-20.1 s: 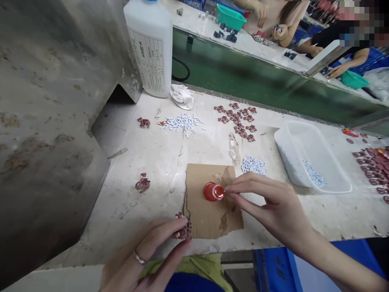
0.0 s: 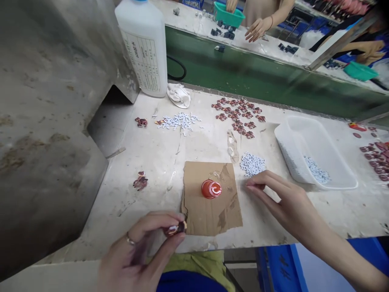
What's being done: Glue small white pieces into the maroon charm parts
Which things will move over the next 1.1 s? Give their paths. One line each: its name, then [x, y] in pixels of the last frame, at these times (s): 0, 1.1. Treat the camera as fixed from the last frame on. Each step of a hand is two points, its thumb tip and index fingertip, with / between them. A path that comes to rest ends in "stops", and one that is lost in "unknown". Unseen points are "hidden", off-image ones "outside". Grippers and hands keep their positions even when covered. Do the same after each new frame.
small white piece: [246, 186] [222, 189]
right hand: [250, 188]/[247, 191] [234, 194]/[224, 196]

